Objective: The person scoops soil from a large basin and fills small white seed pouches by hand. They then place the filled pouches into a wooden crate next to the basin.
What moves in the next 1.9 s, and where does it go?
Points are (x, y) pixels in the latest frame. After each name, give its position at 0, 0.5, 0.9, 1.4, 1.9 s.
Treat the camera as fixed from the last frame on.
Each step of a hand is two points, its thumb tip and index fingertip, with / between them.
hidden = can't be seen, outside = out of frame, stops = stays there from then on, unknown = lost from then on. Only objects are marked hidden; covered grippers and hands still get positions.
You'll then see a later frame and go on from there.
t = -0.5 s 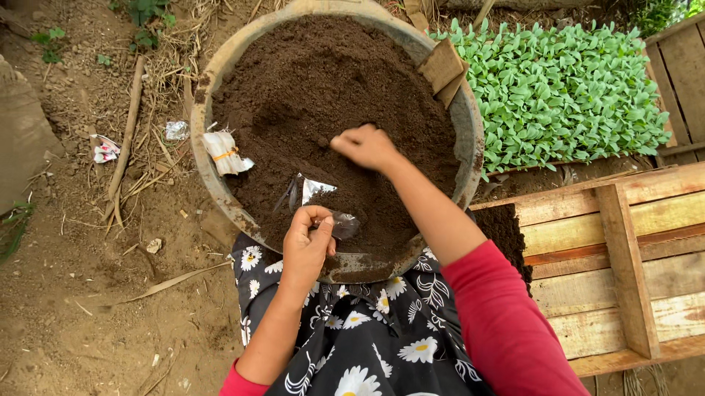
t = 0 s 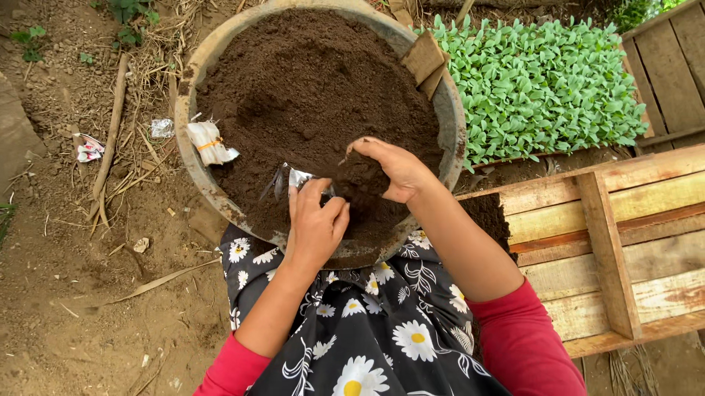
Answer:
small clear plastic seed pouch: (328, 209) (327, 205) (326, 203) (331, 205) (363, 234)
left hand: (346, 201)/(342, 202) (366, 210)/(362, 209) (312, 186)/(334, 186) (317, 183)/(330, 185) (346, 196)/(370, 218)
right hand: (354, 145)/(348, 151) (357, 194)/(351, 189) (353, 233)/(362, 187) (347, 201)/(334, 180) (366, 254)/(343, 218)

